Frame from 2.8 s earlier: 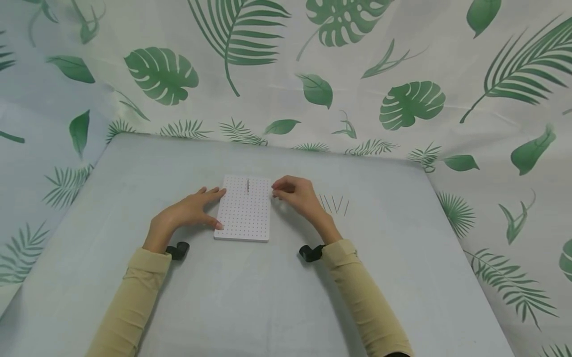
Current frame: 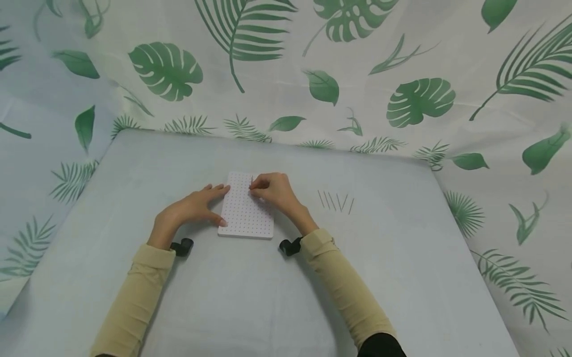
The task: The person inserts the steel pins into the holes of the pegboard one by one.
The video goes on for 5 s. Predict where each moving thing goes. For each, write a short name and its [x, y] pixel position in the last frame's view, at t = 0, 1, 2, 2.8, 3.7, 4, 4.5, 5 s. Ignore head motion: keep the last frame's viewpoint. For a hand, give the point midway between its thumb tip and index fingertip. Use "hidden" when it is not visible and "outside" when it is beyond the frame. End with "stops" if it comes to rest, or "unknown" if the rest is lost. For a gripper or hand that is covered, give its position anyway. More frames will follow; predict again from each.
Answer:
right hand: [261, 190] [266, 195] [308, 198] [333, 200] [334, 203] stops

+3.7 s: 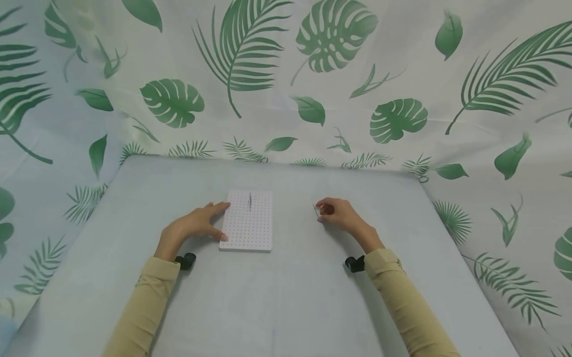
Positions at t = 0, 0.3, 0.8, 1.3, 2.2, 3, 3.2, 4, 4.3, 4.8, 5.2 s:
thin steel pin: hidden hidden [321, 210] [321, 209] [318, 207] [301, 204] [294, 203] [275, 203] [270, 202] [262, 202] [255, 203]
right hand: [327, 213] [327, 212] [328, 209] [330, 211] [328, 207] [310, 204] [304, 204] [286, 201] [281, 200] [273, 202] [267, 202]

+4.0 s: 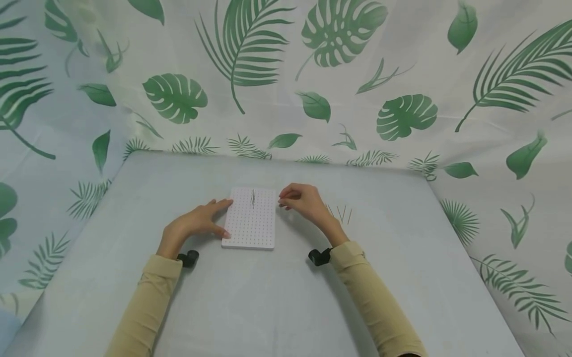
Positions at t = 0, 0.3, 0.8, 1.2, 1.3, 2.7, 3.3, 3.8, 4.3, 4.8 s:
thin steel pin: [279, 201] [273, 200] [266, 200] [258, 201] [257, 201] [250, 202] stops
right hand: [290, 200] [284, 198] [277, 200] [270, 200] [269, 201] [260, 204] [261, 205] [272, 207] [292, 203] [320, 198]

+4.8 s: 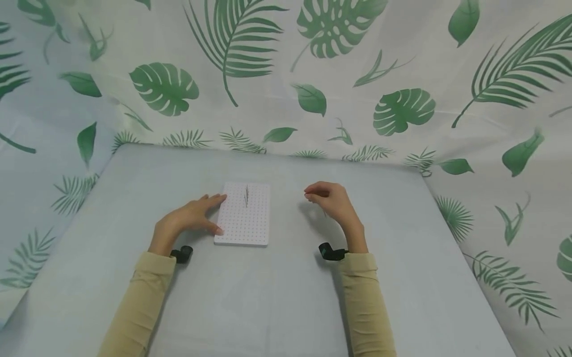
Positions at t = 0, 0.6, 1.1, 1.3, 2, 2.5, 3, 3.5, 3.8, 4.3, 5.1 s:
thin steel pin: hidden hidden hidden hidden [347, 212] [347, 211] [345, 209] [342, 207] [335, 205] [330, 203] [312, 200]
right hand: [315, 194] [337, 198] [355, 204] [357, 207] [355, 211] [358, 209] [357, 206] [353, 205] [348, 202] [340, 199] [324, 197]

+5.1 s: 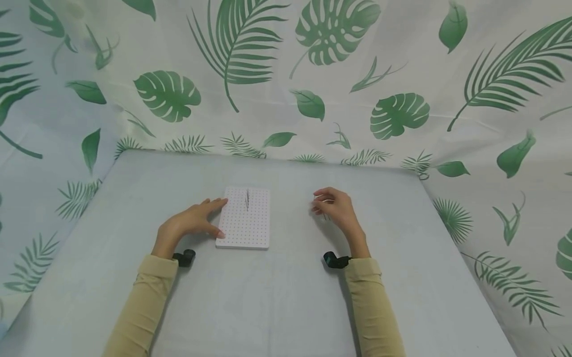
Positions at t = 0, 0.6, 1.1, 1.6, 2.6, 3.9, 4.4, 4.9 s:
thin steel pin: [312, 202] [300, 199] [286, 198] [270, 194] [252, 193] stops
right hand: [324, 199] [310, 197] [297, 196] [282, 192] [264, 190] stops

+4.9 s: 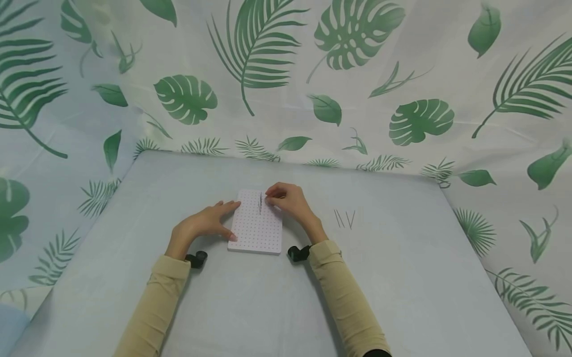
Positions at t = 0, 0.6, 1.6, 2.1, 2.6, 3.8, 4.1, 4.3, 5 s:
right hand: [277, 198] [283, 198] [302, 201] [315, 202] [331, 205] [356, 209] [360, 211] [362, 212] [362, 217]

